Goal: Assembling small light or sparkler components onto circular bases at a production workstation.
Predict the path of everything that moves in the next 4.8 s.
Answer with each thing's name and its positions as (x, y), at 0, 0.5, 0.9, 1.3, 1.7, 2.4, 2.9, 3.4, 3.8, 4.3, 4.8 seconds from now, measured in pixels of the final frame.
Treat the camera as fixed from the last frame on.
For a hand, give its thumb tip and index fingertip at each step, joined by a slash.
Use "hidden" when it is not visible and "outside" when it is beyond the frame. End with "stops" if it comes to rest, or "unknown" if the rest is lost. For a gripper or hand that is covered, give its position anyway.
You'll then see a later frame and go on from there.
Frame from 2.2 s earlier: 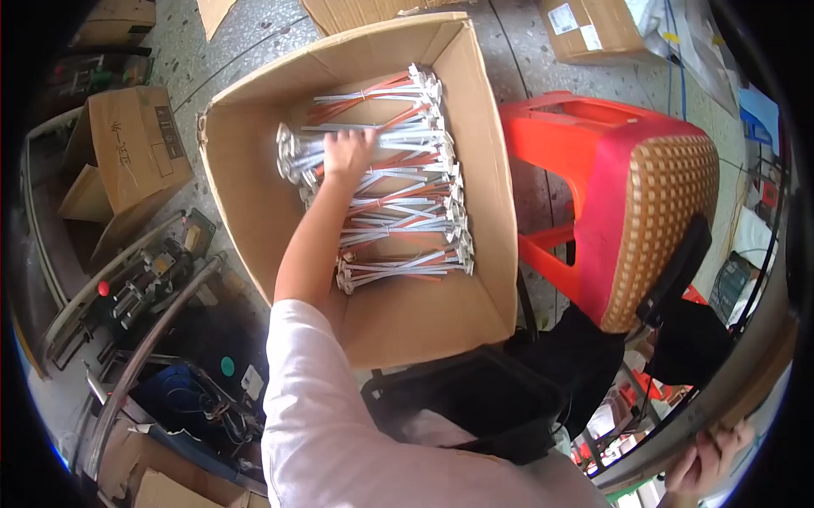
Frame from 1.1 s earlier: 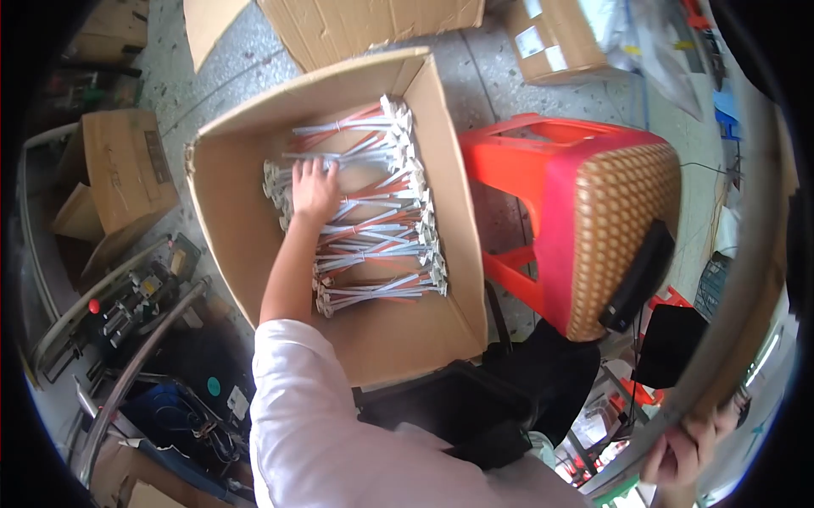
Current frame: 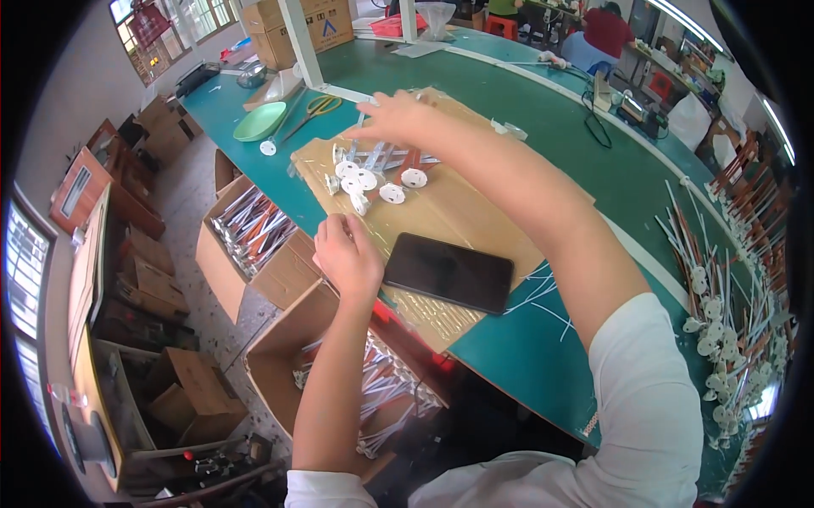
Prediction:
loose bunch of white and orange LED strips with round bases: (385, 163) (395, 151) (421, 140) (418, 151) (431, 148) (430, 152) (431, 148) (625, 209) (647, 310) (681, 328) (448, 163)
left hand: (348, 217)/(345, 225) (348, 219)/(348, 230) (341, 217)/(339, 228) (342, 217)/(342, 228) (342, 217)/(342, 227) (342, 218)/(343, 229) (347, 217)/(347, 227) (342, 212)/(338, 217) (642, 340)/(642, 290) (667, 316)/(664, 308) (461, 164)/(451, 154)
right hand: (394, 141)/(347, 139) (400, 147)/(386, 143) (438, 136)/(416, 132) (427, 160)/(420, 158) (429, 155)/(413, 152) (431, 161)/(414, 157) (427, 154)/(421, 149) (608, 199)/(623, 203) (661, 278)/(664, 278) (706, 327)/(714, 326) (715, 426)/(719, 424)

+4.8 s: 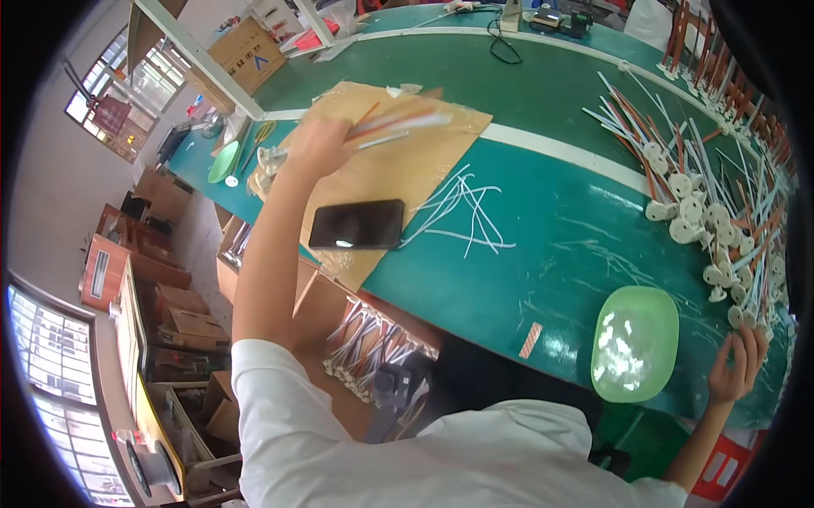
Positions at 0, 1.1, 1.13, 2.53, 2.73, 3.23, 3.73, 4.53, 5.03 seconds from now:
loose bunch of white and orange LED strips with round bases: (341, 140) (326, 159) stops
LED strip on a round white base: hidden hidden hidden hidden hidden hidden hidden (710, 275) (654, 224)
left hand: (350, 136)/(343, 131) (527, 152)/(516, 148) (530, 152)/(519, 150) (536, 150)/(524, 159) (615, 190)/(600, 198) (614, 197)/(600, 206) (639, 217)/(625, 221) (662, 299)/(669, 193) (645, 293)/(667, 269)
right hand: (736, 338)/(740, 335) (741, 321)/(744, 319) (742, 320)/(744, 317) (730, 319)/(724, 338) (764, 287)/(767, 287) (767, 255)/(764, 281) (749, 249)/(754, 257) (683, 308)/(709, 296) (653, 299)/(659, 288)

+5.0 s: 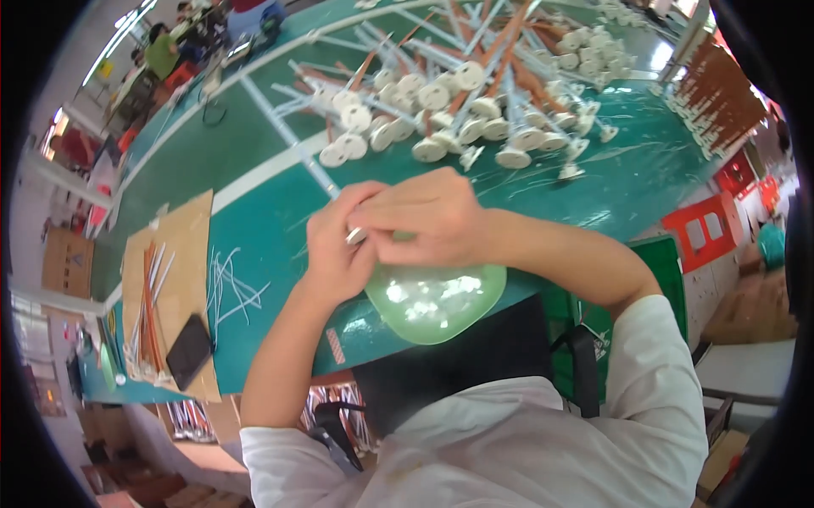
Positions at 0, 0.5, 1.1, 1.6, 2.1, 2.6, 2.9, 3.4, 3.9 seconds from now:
LED strip on a round white base: (318, 175) (316, 188) (339, 159) (344, 172) (343, 173) (301, 168) (321, 175) (310, 183) (306, 183)
left hand: (383, 226)/(382, 188) (382, 220)/(375, 179) (351, 210)/(336, 199) (344, 213)/(338, 200) (352, 208)/(344, 189) (322, 184)/(326, 153) (354, 199)/(358, 175) (360, 209)/(335, 173) (356, 206)/(328, 169)
right hand: (381, 229)/(361, 221) (375, 220)/(352, 214) (381, 198)/(375, 190) (381, 203)/(373, 194) (382, 196)/(369, 188) (402, 261)/(390, 252) (405, 265)/(401, 259) (379, 201)/(371, 191) (379, 193)/(365, 183)

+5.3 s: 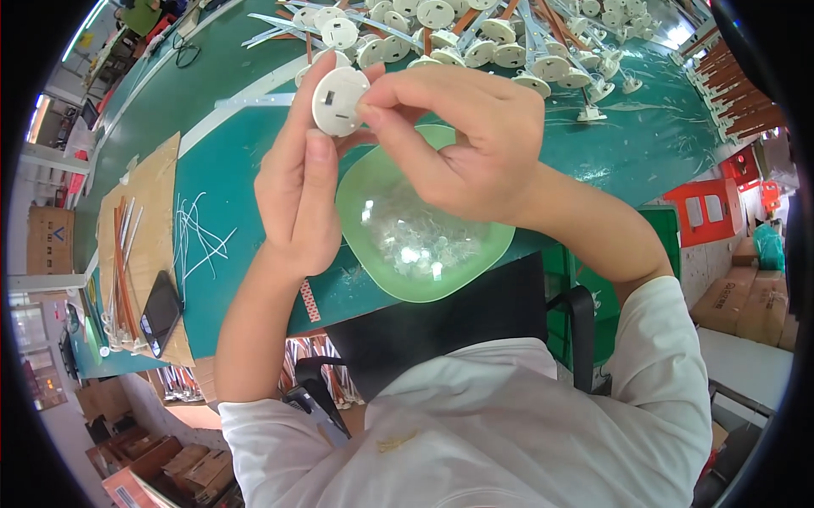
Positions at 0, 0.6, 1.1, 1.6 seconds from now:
LED strip on a round white base: (305, 100) (273, 121) (268, 137) (228, 99)
left hand: (313, 128)/(319, 54) (337, 124)/(328, 61) (350, 137)/(333, 74) (284, 92)/(278, 61)
right hand: (375, 109)/(371, 97) (379, 119)/(371, 105) (376, 122)/(362, 113) (365, 112)/(355, 93)

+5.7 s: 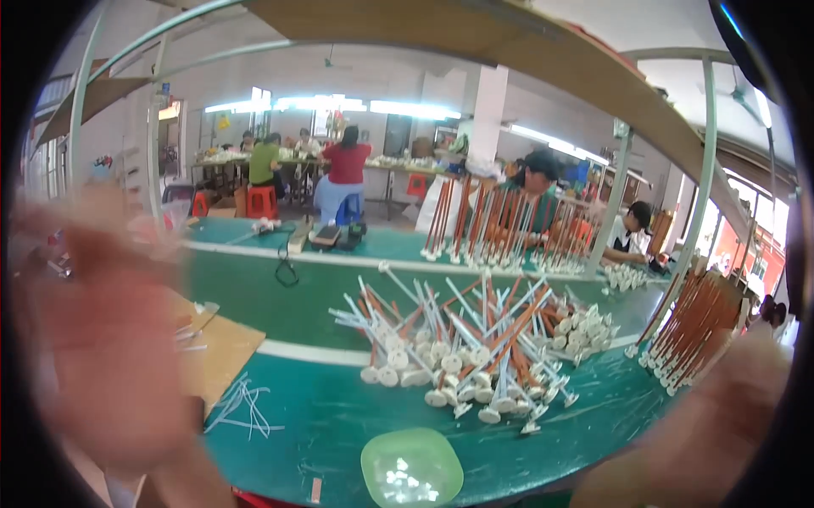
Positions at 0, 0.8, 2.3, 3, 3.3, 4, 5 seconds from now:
LED strip on a round white base: hidden (383, 336) (376, 346) (367, 349) (372, 366) (354, 383) (338, 372)
left hand: (158, 304)/(186, 262) (368, 394)/(361, 369) (375, 428)/(372, 415) (380, 425)/(380, 403) (384, 425)/(388, 397) (381, 431)/(383, 418) (366, 412)/(363, 397)

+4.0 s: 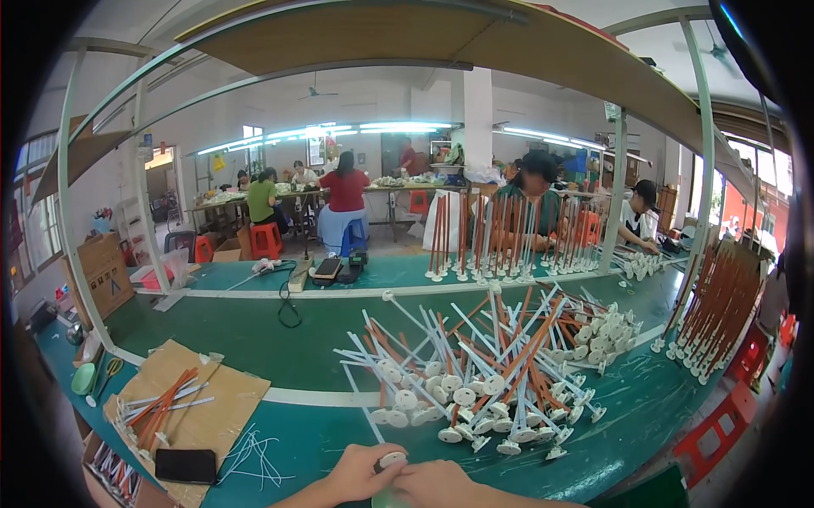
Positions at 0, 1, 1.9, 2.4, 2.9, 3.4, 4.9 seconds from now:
LED strip on a round white base: (373, 423) (355, 413) (367, 416) (367, 416) (361, 420) (361, 418) (325, 438)
left hand: (403, 468)/(405, 455) (386, 450)/(383, 436) (387, 462)/(380, 450) (391, 459)/(383, 448) (387, 457)/(382, 451) (386, 455)/(381, 450) (383, 465)/(387, 434)
right hand: (402, 496)/(409, 492) (397, 482)/(393, 475) (405, 453)/(400, 440) (397, 459)/(394, 451) (407, 455)/(405, 447) (407, 456)/(405, 449) (402, 461)/(400, 454)

